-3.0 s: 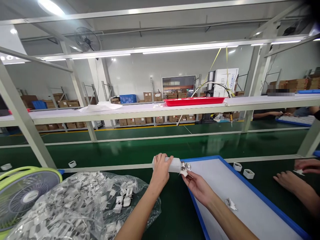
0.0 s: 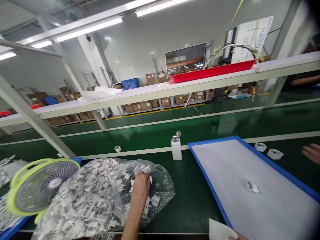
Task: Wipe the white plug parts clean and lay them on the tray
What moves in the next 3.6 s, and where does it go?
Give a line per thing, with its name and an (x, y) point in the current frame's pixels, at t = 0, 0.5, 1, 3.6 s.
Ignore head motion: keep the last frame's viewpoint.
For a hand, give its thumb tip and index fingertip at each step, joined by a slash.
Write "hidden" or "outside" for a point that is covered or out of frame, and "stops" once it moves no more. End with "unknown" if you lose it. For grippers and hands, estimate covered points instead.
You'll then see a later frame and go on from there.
white wiping cloth: hidden (213, 219) (203, 187) hidden
white two-pin plug part: (149, 179) (165, 187) (188, 198) hidden

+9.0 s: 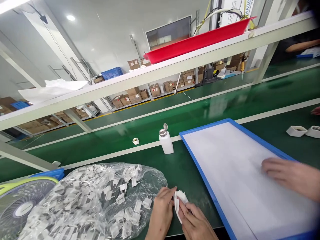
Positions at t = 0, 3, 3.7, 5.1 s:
white wiping cloth: (181, 202) (222, 224) (216, 214) (201, 213)
white two-pin plug part: (175, 196) (201, 214) (203, 216) (227, 163)
left hand: (168, 200)/(180, 189) (202, 220)/(218, 228) (211, 229)/(206, 209) (144, 195)/(151, 189)
right hand: (186, 215)/(174, 203) (235, 238)/(220, 223) outside/(215, 231) (205, 211)/(210, 228)

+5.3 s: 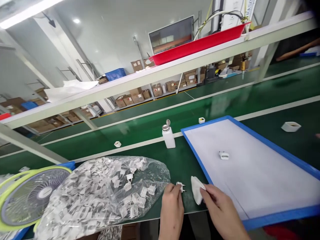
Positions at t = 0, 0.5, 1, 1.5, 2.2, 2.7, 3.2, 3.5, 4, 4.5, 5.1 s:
white wiping cloth: (197, 189) (188, 184) (186, 185) (185, 185) (189, 184) (183, 183) (192, 174) (184, 173) (190, 165) (178, 173) (175, 172)
white two-pin plug part: (180, 187) (183, 190) (182, 194) (183, 193) (185, 189) (178, 180) (174, 177) (177, 177) (175, 177) (175, 182) (172, 179)
left hand: (176, 189)/(183, 187) (178, 195)/(187, 186) (175, 197)/(186, 190) (176, 198)/(187, 193) (181, 195)/(183, 184) (186, 184)/(182, 181) (178, 180)/(173, 177) (180, 179)/(179, 175) (175, 180)/(180, 177) (180, 184)/(179, 185) (172, 179)/(175, 175)
right hand: (200, 188)/(196, 195) (193, 190)/(186, 182) (189, 201)/(181, 185) (189, 198)/(180, 187) (193, 186)/(186, 190) (188, 198)/(178, 183) (200, 175)/(194, 187) (191, 181)/(182, 181) (198, 177)/(189, 163) (184, 184)/(179, 188) (181, 178)/(181, 189)

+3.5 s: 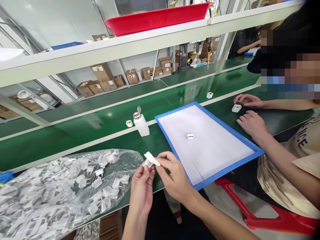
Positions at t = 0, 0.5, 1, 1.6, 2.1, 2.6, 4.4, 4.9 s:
white wiping cloth: (152, 159) (157, 150) (146, 159) (144, 159) (158, 158) (152, 177) hidden hidden
white two-pin plug part: (148, 163) (146, 164) (145, 168) (144, 166) (143, 167) (145, 169) (199, 149) (199, 149)
left hand: (149, 164)/(149, 161) (146, 166)/(150, 162) (150, 169)/(149, 171) (144, 166)/(145, 162) (143, 171)/(143, 163) (146, 174)/(141, 165) (109, 170)/(112, 160) (122, 162)/(124, 157)
right hand: (158, 164)/(150, 166) (165, 159)/(157, 148) (152, 168)/(147, 173) (151, 163)/(150, 173) (161, 165)/(158, 173) (153, 179)/(151, 193) unknown

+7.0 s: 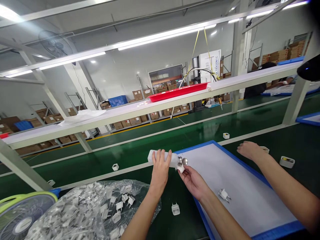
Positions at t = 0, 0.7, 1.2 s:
white pump bottle with metal lid: (167, 159) (165, 160) (162, 164)
white wiping cloth: (181, 169) (180, 165) (188, 185)
left hand: (162, 164)/(171, 151) (167, 169)/(165, 155) (165, 173)/(154, 160)
right hand: (186, 160)/(183, 160) (185, 160)/(182, 160) (191, 182)/(189, 177)

